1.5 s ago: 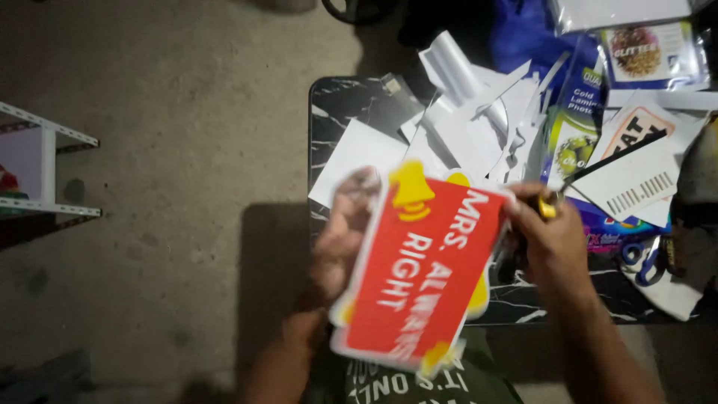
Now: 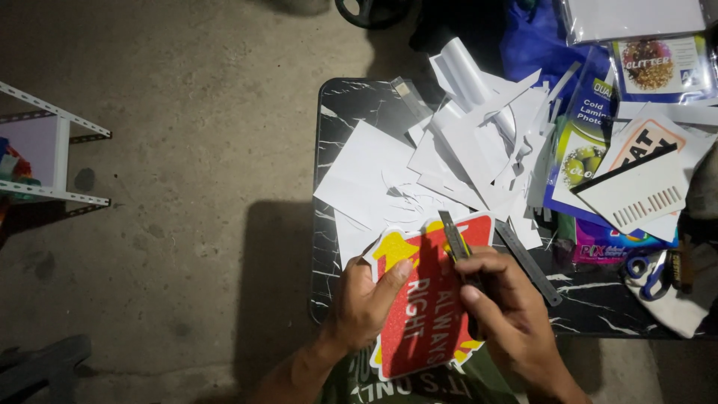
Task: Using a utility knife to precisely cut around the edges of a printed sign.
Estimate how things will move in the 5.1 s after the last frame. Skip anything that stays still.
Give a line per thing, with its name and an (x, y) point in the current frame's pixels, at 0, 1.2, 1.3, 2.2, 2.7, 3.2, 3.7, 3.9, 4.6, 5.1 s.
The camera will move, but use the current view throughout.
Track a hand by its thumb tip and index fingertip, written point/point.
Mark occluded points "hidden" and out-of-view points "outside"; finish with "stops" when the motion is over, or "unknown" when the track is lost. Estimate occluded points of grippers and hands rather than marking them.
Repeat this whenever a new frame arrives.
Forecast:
black and yellow utility knife: (463, 267) (454, 270) (455, 269) (463, 271) (464, 273) (465, 275) (465, 275) (465, 278) (476, 278) (540, 237)
left hand: (405, 261)/(419, 267) (406, 266)/(422, 268) (406, 267)/(422, 263) (418, 275)/(426, 284) (419, 274)/(428, 275) (418, 276)/(425, 280) (417, 275)/(424, 276) (417, 275)/(426, 275) (418, 274)/(423, 282) (409, 266)/(415, 273)
right hand: (468, 296)/(465, 267) (457, 288)/(455, 239) (459, 287)/(456, 239) (474, 293)/(467, 243) (475, 297)/(466, 247) (473, 298)/(459, 244) (475, 296)/(456, 244) (479, 302)/(460, 249) (488, 291)/(463, 252) (532, 258)/(530, 223)

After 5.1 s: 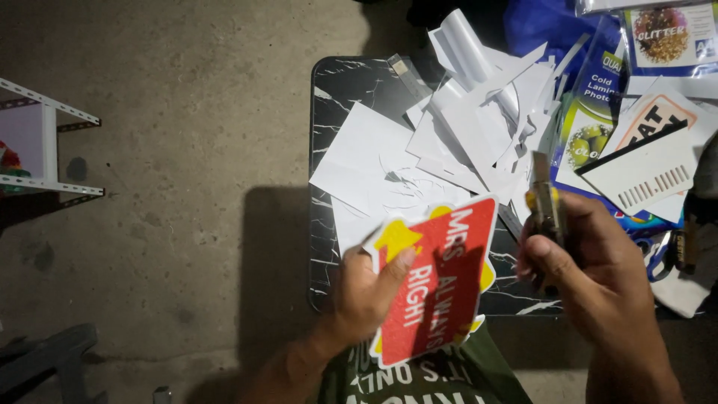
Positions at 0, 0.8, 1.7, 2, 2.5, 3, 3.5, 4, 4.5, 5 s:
red "Mrs. Always Right" sign: (433, 282) (360, 319) (361, 322) (361, 322) stops
black and yellow utility knife: (546, 221) (479, 284) (464, 281) (463, 282) (464, 289) (463, 290) (459, 288) (460, 289) (461, 293) (460, 297)
left hand: (409, 253)/(416, 259) (398, 273)/(391, 265) (401, 273)/(395, 271) (400, 273)/(396, 261) (403, 275)/(395, 275) (402, 275)/(391, 268) (397, 276)/(395, 270) (399, 276)/(392, 268) (397, 273)/(392, 269) (393, 274)/(387, 262)
right hand: (538, 244)/(536, 206) (476, 300)/(449, 267) (468, 295)/(435, 272) (468, 296)/(438, 274) (470, 301)/(437, 276) (471, 305)/(440, 278) (465, 301)/(438, 276) (466, 304)/(440, 278) (465, 307)/(440, 279) (461, 311)/(442, 281)

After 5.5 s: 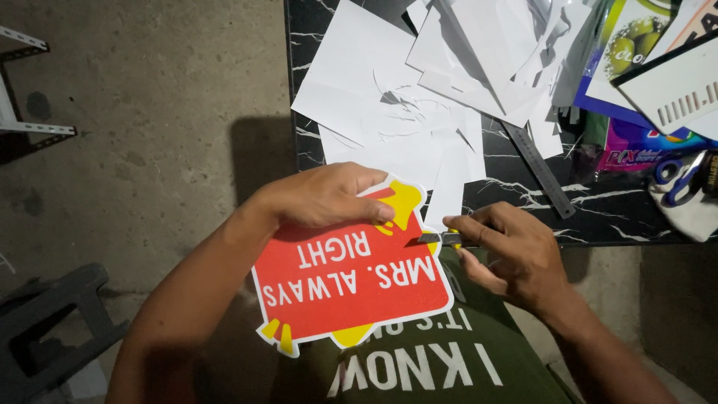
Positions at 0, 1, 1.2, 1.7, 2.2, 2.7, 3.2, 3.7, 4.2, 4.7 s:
red "Mrs. Always Right" sign: (350, 264) (350, 264) (349, 263) (350, 262) (352, 265) (352, 266) (345, 193) (221, 147) (382, 193) (407, 218)
black and yellow utility knife: (467, 239) (463, 247) (462, 247) (460, 253) (466, 252) (489, 230) (518, 204) (523, 181) (507, 180) (478, 185)
left hand: (390, 209)/(383, 185) (389, 210)/(384, 192) (386, 209)/(384, 194) (388, 207)/(388, 203) (389, 209)/(385, 195) (387, 212)/(384, 203) (320, 105)/(327, 104) (127, 51)/(149, 44) (295, 158)/(309, 147) (366, 197)/(369, 215)
right hand: (464, 255)/(450, 220) (456, 258)/(448, 226) (453, 261)/(447, 226) (452, 264)/(446, 231) (457, 265)/(448, 232) (489, 224)/(474, 202) (516, 204)/(514, 171) (509, 200)/(508, 172) (490, 192)/(498, 179) (486, 220)/(489, 179)

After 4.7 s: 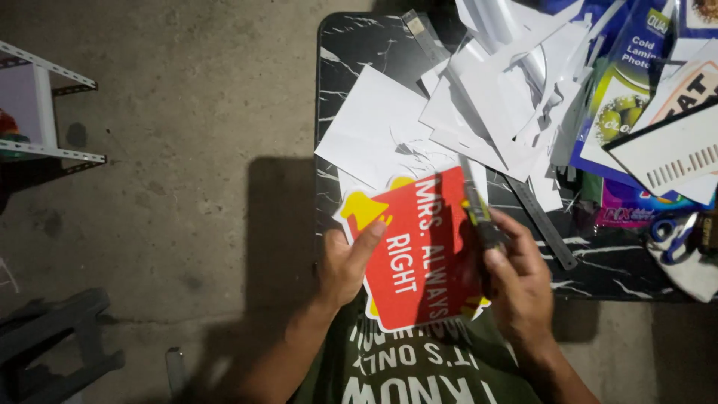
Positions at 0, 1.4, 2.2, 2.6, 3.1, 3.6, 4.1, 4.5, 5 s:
red "Mrs. Always Right" sign: (417, 249) (418, 243) (425, 249) (428, 250) (433, 251) stops
black and yellow utility knife: (482, 222) (543, 195) (480, 223) (483, 225) (485, 228) (487, 229) (484, 230) (481, 230) (479, 233)
left hand: (381, 228)/(382, 245) (375, 237)/(385, 237) (397, 258)/(405, 230) (403, 262)/(410, 236) (411, 262)/(415, 229) stops
right hand: (490, 255)/(492, 217) (536, 224)/(542, 181) (491, 258)/(493, 209) (497, 261)/(497, 211) (498, 265)/(497, 216) (499, 264)/(499, 214) (496, 268)/(495, 216) (494, 270)/(494, 218) (492, 271)/(489, 221)

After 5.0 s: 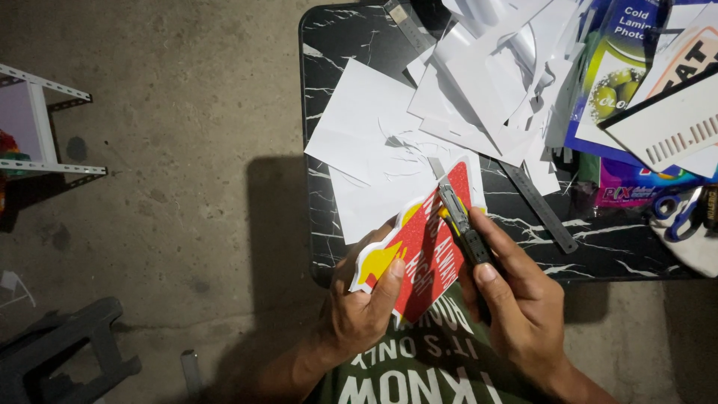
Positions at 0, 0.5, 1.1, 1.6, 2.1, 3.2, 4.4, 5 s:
red "Mrs. Always Right" sign: (420, 247) (419, 246) (420, 244) (419, 242) (420, 240) (373, 240) (368, 262) (368, 262)
black and yellow utility knife: (468, 231) (465, 233) (461, 237) (455, 240) (454, 242) (560, 227) (497, 190) (469, 196)
left hand: (396, 261)/(397, 227) (397, 262)/(401, 228) (398, 260)/(402, 224) (397, 257)/(402, 225) (397, 256)/(399, 226) (338, 196)/(345, 177) (359, 192)/(374, 179) (359, 196)/(376, 185)
right hand: (481, 269)/(478, 218) (479, 273)/(474, 221) (476, 276)/(470, 224) (471, 278)/(464, 225) (469, 279)/(462, 227) (520, 223)/(542, 223) (491, 209)/(472, 177) (451, 199)/(463, 184)

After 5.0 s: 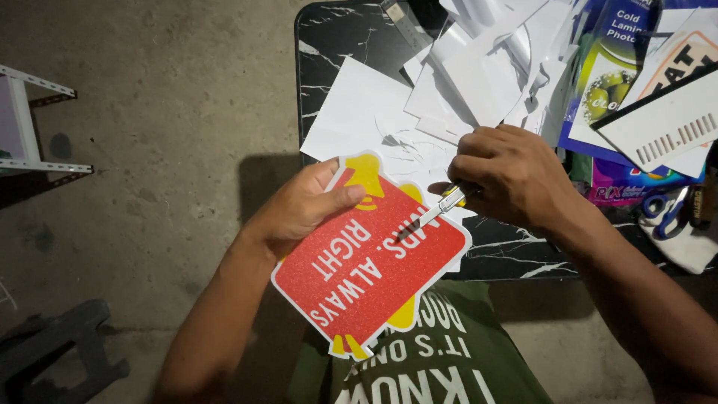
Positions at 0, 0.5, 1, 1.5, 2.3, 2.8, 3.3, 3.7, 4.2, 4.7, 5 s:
black and yellow utility knife: (468, 191) (467, 198) (471, 201) (475, 203) (477, 208) (478, 210) (479, 211) stops
right hand: (450, 193)/(463, 179) (437, 188)/(467, 186) (441, 192)/(469, 189) (443, 193)/(475, 195) (446, 198)/(476, 198) (450, 201)/(476, 200) (450, 203)/(478, 202) (451, 203)/(479, 203) (450, 202)/(477, 206) (453, 201)/(475, 205) (454, 200)/(482, 208)

